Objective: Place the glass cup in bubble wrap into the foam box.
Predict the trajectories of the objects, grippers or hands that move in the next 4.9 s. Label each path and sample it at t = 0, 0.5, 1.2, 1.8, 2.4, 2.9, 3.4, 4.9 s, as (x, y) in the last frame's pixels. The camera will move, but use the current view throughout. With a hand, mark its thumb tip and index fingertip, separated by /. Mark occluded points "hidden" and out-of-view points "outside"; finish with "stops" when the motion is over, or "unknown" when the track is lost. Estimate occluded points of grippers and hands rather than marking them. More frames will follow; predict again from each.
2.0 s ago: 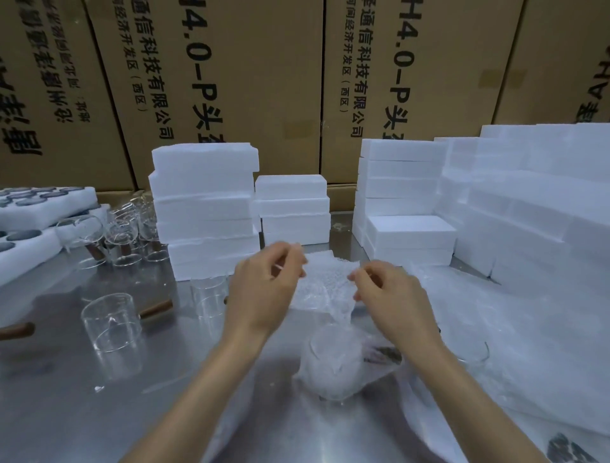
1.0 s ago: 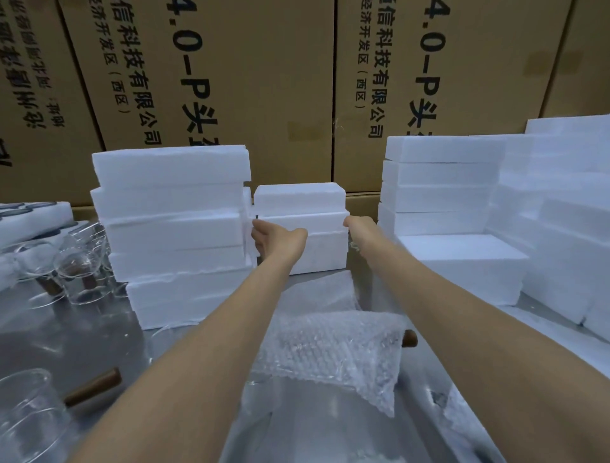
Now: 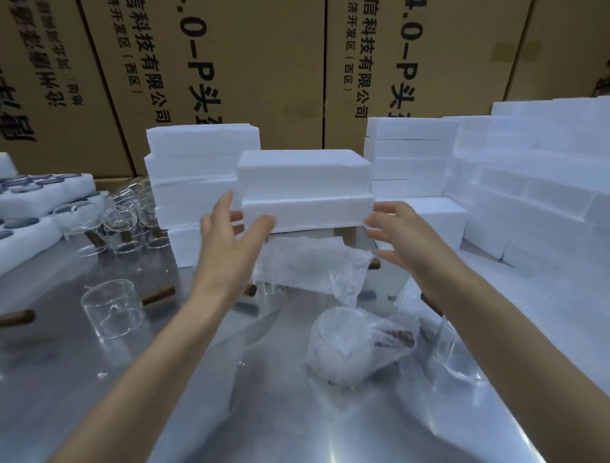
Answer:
white foam box lid: (304, 173) (267, 259) (279, 289) (288, 314) (184, 224) (200, 233) (228, 249) (290, 308)
white foam box base: (307, 213) (272, 321) (281, 343) (284, 368) (284, 368) (284, 368) (284, 368) (296, 360)
bubble-wrapped glass cup: (353, 346) (353, 346) (351, 342) (385, 299) (335, 277) (286, 295) (280, 298) hidden
left hand: (269, 208)/(234, 181) (197, 267)/(202, 267) (250, 307)/(230, 254) (229, 347)/(247, 256) (163, 258)/(175, 243) (175, 267)/(191, 249) (206, 275)/(220, 259) (253, 344)/(266, 275)
right hand: (364, 212)/(369, 201) (346, 295)/(342, 284) (365, 295)/(378, 328) (398, 271)/(401, 302) (366, 250)/(369, 275) (314, 260)/(324, 285) (310, 272)/(316, 289) (354, 284)/(358, 256)

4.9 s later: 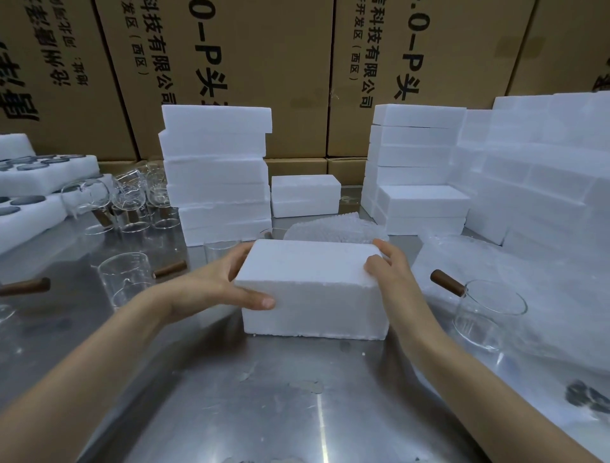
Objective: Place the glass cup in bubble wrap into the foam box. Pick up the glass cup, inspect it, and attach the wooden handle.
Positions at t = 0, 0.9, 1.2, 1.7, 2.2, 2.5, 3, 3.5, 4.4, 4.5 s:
white foam box lid: (310, 271) (431, 147) (430, 157) (426, 163) (426, 164) (433, 163) stops
white foam box base: (315, 320) (429, 180) (429, 183) (425, 188) stops
glass cup with wooden handle: hidden hidden hidden hidden hidden hidden (341, 248) (408, 170) (323, 251) (318, 260)
clear bubble wrap bag: (335, 230) (335, 230) (335, 230) (335, 230) (335, 230) (335, 230) (340, 235) (341, 256) (368, 265) (368, 265)
left hand: (270, 310)/(280, 248) (408, 176)/(386, 153) (411, 179)/(395, 162) (414, 181)/(393, 169) (418, 181)/(389, 172) (402, 187)/(372, 165) (343, 236)/(342, 228) (341, 268)/(346, 254) (354, 257)/(327, 232) (348, 248)/(327, 236)
right hand: (366, 257)/(369, 232) (466, 138)/(466, 141) (460, 143)/(462, 150) (450, 142)/(447, 150) (443, 143)/(442, 157) (440, 139)/(443, 135) (368, 246)/(367, 248) (444, 170)/(431, 178) (356, 247)/(354, 275) (351, 237)/(350, 261)

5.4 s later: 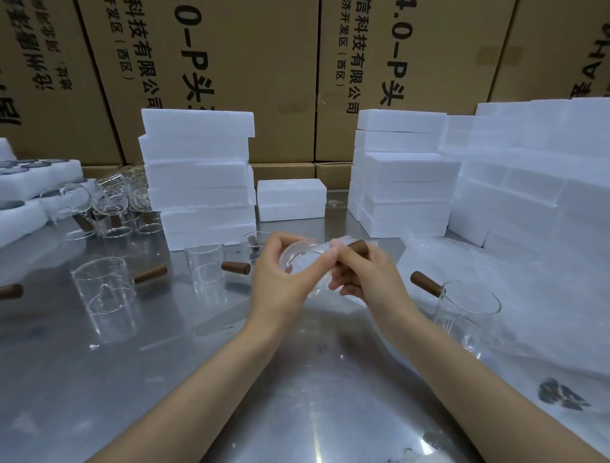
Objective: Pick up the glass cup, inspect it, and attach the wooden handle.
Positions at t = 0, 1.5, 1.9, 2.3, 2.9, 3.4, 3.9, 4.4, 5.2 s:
glass cup with wooden handle: (305, 264) (296, 275) (323, 256) (308, 256) (306, 261) (325, 259) (320, 260) (308, 252) (301, 263)
left hand: (336, 251)/(311, 248) (308, 238)/(295, 252) (352, 268)/(321, 217) (308, 229)/(316, 235) (346, 253)/(317, 237) (321, 245)/(327, 233) (344, 285)/(323, 238) (306, 222)/(307, 227) (309, 240)/(315, 254)
right hand: (330, 239)/(337, 258) (320, 247)/(326, 266) (349, 232)/(344, 252) (334, 229)/(335, 258) (341, 242)/(337, 275) (351, 252)/(354, 270) (349, 255)/(349, 271) (337, 234)/(326, 256) (328, 263)/(340, 281)

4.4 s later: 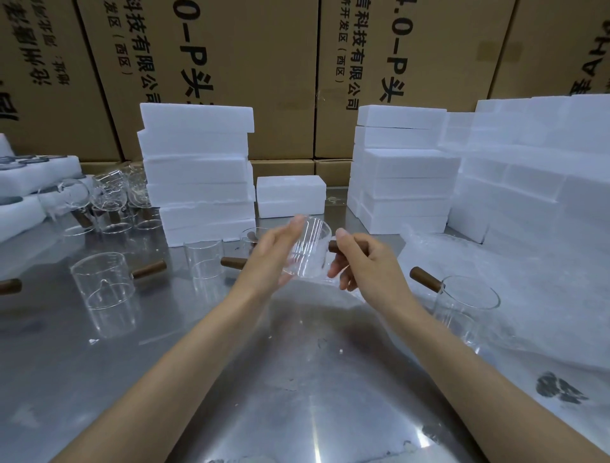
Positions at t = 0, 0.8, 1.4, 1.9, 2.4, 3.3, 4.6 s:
glass cup with wooden handle: (307, 247) (301, 258) (293, 244) (318, 240) (320, 239) (329, 231) (319, 235)
left hand: (306, 217)/(306, 223) (308, 235)/(315, 249) (309, 225)/(292, 218) (333, 264)/(305, 201) (331, 264)/(300, 190) (338, 264)/(288, 189) (324, 239)/(313, 216)
right hand: (336, 229)/(326, 251) (327, 258)/(339, 276) (333, 232)/(321, 243) (352, 223)/(334, 237) (316, 244)/(322, 236) (329, 232)/(323, 238) (323, 243)/(320, 225)

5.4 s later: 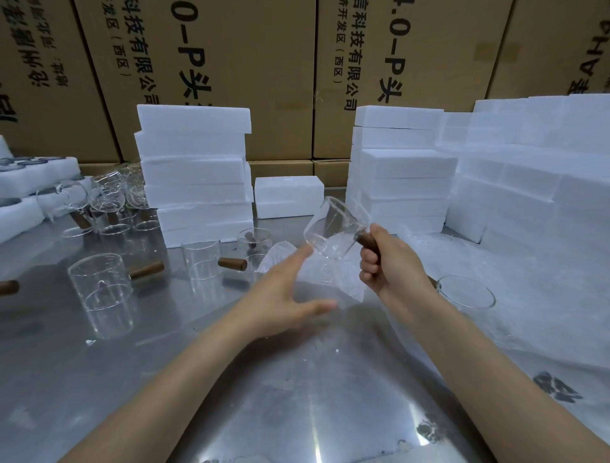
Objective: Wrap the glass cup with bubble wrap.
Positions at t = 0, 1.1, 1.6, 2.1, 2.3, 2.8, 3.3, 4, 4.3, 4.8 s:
glass cup with wooden handle: (334, 228) (362, 210) (395, 194) (388, 192) (383, 194) (353, 210) (335, 226) (329, 235) (313, 257) (309, 255)
clear bubble wrap bag: (319, 266) (298, 223) (350, 283) (341, 276) (341, 278) (343, 282) (329, 264) (336, 275) (328, 277) (320, 270)
left hand: (344, 304)/(320, 245) (245, 187)/(244, 191) (315, 299)/(299, 302) (331, 306)/(324, 287) (326, 289)/(319, 297) (317, 285)/(318, 291) (296, 237)/(293, 237) (316, 269)/(316, 287) (306, 247)/(307, 250) (308, 221)/(316, 220)
right hand: (369, 225)/(363, 238) (389, 221)/(383, 229) (404, 214)/(402, 223) (413, 207)/(405, 216) (409, 206)/(401, 217) (396, 195)/(383, 218) (388, 197)/(375, 229) (378, 200)/(367, 230) (355, 215)/(358, 248) (323, 233)/(332, 251)

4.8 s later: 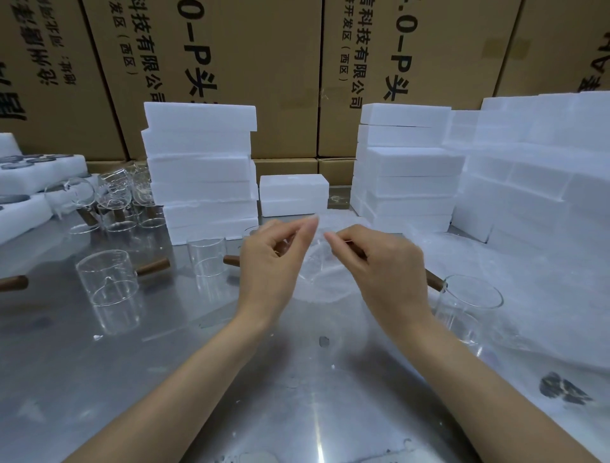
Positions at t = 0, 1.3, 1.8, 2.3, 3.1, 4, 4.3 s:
glass cup with wooden handle: (315, 253) (331, 249) (319, 253) (326, 260) (319, 268) (331, 290) (326, 291)
clear bubble wrap bag: (326, 267) (349, 261) (357, 269) (360, 270) (339, 247) (327, 266) (320, 271)
left hand: (314, 219)/(322, 218) (316, 262)/(315, 226) (344, 278)/(336, 222) (340, 286)/(330, 236) (334, 281)/(330, 250) (340, 274)/(330, 245) (324, 274)/(332, 255)
right hand: (329, 231)/(338, 249) (367, 246)/(353, 258) unknown

